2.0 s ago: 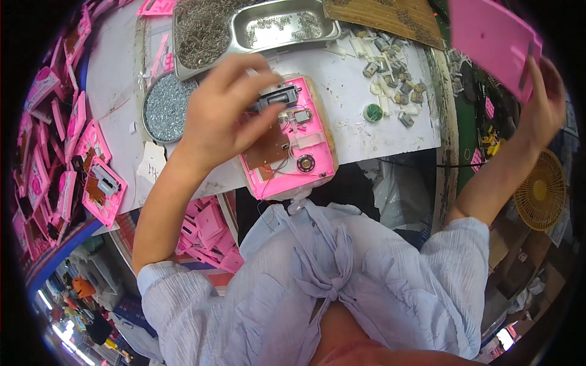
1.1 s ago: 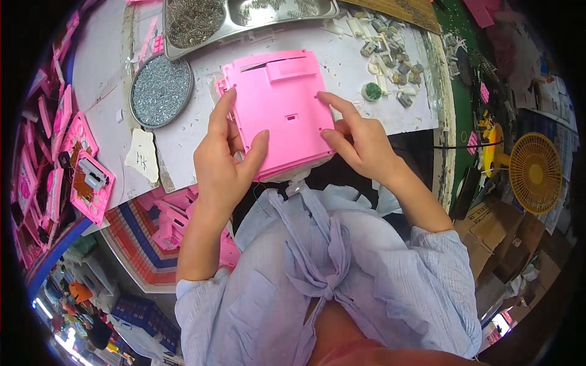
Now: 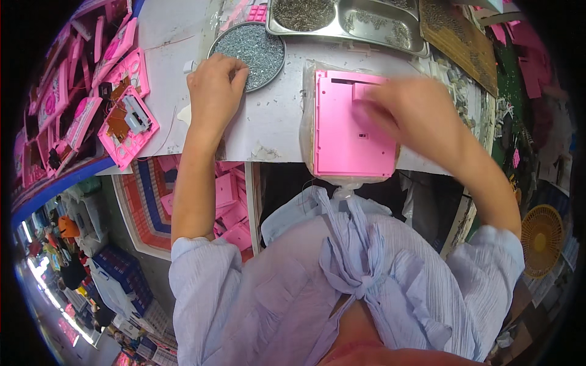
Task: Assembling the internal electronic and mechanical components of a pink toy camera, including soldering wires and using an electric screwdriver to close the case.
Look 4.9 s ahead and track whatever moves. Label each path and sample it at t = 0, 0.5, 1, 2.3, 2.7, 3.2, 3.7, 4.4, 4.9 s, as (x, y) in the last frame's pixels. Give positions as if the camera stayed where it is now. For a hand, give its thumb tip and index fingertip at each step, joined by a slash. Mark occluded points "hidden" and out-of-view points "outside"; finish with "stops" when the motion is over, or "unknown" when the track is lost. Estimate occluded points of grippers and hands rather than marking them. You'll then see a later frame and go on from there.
left hand: (244, 71)/(240, 68) (272, 77)/(271, 76) (324, 95)/(314, 92) (379, 75)/(373, 70) (349, 49)/(343, 39) (226, 62)/(219, 66) (355, 138)/(353, 131) (377, 159)/(379, 152) (371, 204)/(371, 192)
right hand: (371, 109)/(376, 105) (253, 37)/(259, 34) (389, 70)/(391, 69) (388, 127)/(399, 123) (377, 129)/(388, 122) (448, 61)/(452, 44) (455, 23)/(469, 9) (408, 119)/(413, 119) (384, 193)/(391, 180)

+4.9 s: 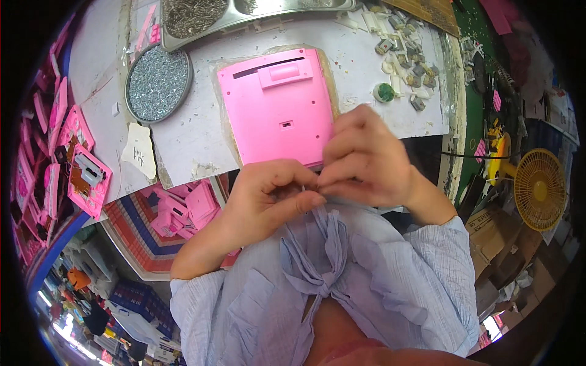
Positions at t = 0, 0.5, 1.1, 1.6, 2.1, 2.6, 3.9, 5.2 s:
grey electric screwdriver: hidden hidden (454, 69) (430, 37) (466, 180) (411, 237) (403, 1) (171, 62)
left hand: (316, 199)/(314, 185) (274, 145)/(278, 134) (285, 134)/(283, 125) (168, 88)/(161, 86) (150, 85)/(146, 84) (289, 135)/(282, 131) (292, 142)/(286, 137) (247, 128)/(242, 123)

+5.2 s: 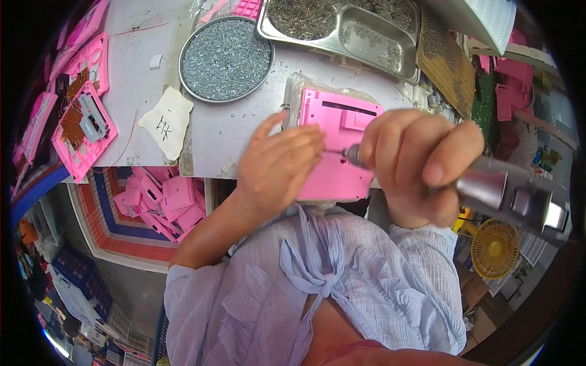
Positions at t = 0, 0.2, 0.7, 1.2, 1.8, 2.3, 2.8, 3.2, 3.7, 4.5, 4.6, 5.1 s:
grey electric screwdriver: (472, 183) (460, 103) (426, 89) (449, 109) (452, 100) (431, 79) (427, 126) (423, 256) (391, 270) (361, 316) (365, 312) (348, 305)
left hand: (309, 151)/(312, 146) (267, 120)/(263, 119) (271, 130)/(267, 130) (318, 117)/(308, 118) (293, 114)/(287, 111) (267, 125)/(259, 124) (281, 137)/(275, 133) (302, 151)/(298, 145) (262, 149)/(254, 154) (298, 180)/(296, 176) (298, 184)/(295, 176) (286, 188)/(313, 170)
right hand: (448, 213)/(436, 167) (397, 93)/(389, 70) (347, 83)/(351, 69) (450, 126)/(420, 69) (411, 96)/(392, 63) (332, 70)/(345, 67) (319, 110)/(344, 101) (410, 228)/(392, 163) (340, 220)/(344, 185) (339, 261)/(349, 223) (334, 259)/(344, 225) (288, 243)/(305, 236)

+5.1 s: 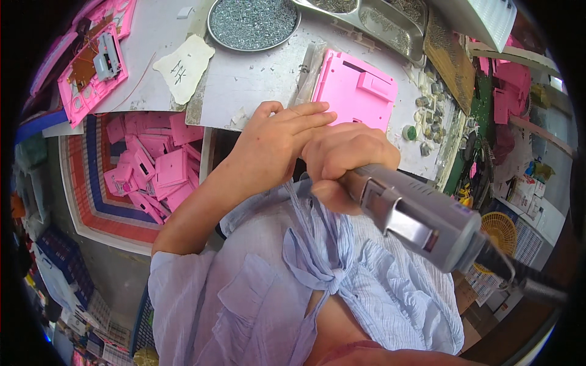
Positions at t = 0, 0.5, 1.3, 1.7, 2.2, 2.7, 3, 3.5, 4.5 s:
pink plastic back cover: (353, 102) (353, 102) (353, 102) (195, 131) hidden hidden hidden hidden hidden
grey electric screwdriver: (403, 209) (485, 151) (451, 177) (489, 149) (482, 115) outside stops
pink toy body with circuit board: (92, 72) (92, 72) (92, 72) (92, 72) (92, 72) (101, 68) (319, 58) (346, 102) (350, 109)
left hand: (296, 146)/(326, 128) (348, 133)/(375, 117) (358, 123)/(369, 100) (153, 131)/(130, 124) (112, 137)/(114, 135) (92, 125)/(89, 112) (281, 141)/(260, 87) (326, 163)/(346, 138) (342, 167)/(359, 139)
right hand: (308, 178)/(329, 167) (479, 128)/(484, 116) (445, 157)/(443, 143) (520, 170)/(523, 161) (498, 114)/(491, 91) (486, 149)/(503, 129) (322, 126)/(306, 87) (375, 95)/(374, 101) (381, 164)/(388, 146)

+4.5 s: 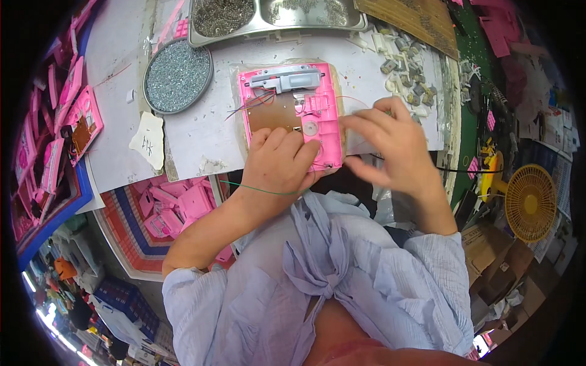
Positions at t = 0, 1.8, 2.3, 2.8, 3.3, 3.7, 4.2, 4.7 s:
left hand: (316, 174)/(318, 143) (273, 185)/(272, 175) (273, 188)/(268, 179) (266, 186)/(263, 174) (266, 185)/(262, 172) (258, 189)/(259, 176) (290, 17)/(290, 13) (318, 18)/(320, 11)

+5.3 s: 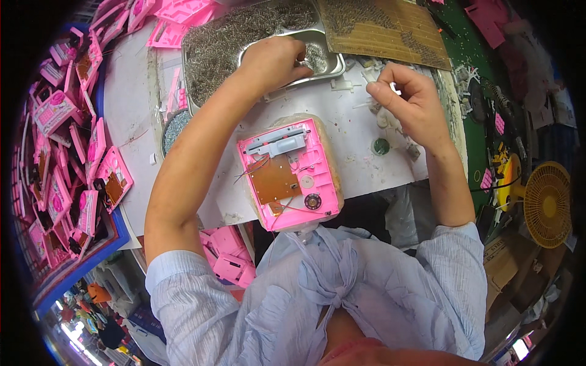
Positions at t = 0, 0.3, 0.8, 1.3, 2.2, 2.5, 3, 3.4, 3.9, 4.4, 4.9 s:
white plastic latch: (394, 91) (374, 105) (319, 89) hidden hidden hidden hidden (316, 192) (320, 207) (324, 219) (383, 177)
small metal spring: hidden hidden hidden (266, 81) (269, 83) hidden hidden hidden hidden hidden (361, 165)
left hand: (305, 70)/(296, 63) (292, 66)/(287, 58) (269, 69)/(267, 77) (273, 54)/(279, 73) (270, 59)/(274, 76) (255, 56)/(269, 67) (247, 71)/(228, 92) (289, 187)/(297, 196) (303, 203)/(320, 217) (316, 215)/(319, 216) (319, 168)/(311, 158)
right hand: (371, 87)/(379, 98) (347, 72)/(357, 83) (277, 61)/(285, 72) (276, 80)/(271, 72) (282, 83)/(274, 76) (288, 77)/(283, 66) (291, 64)/(284, 48) (297, 177)/(309, 169) (297, 235)/(302, 218) (343, 229)/(333, 219) (381, 192)/(379, 165)

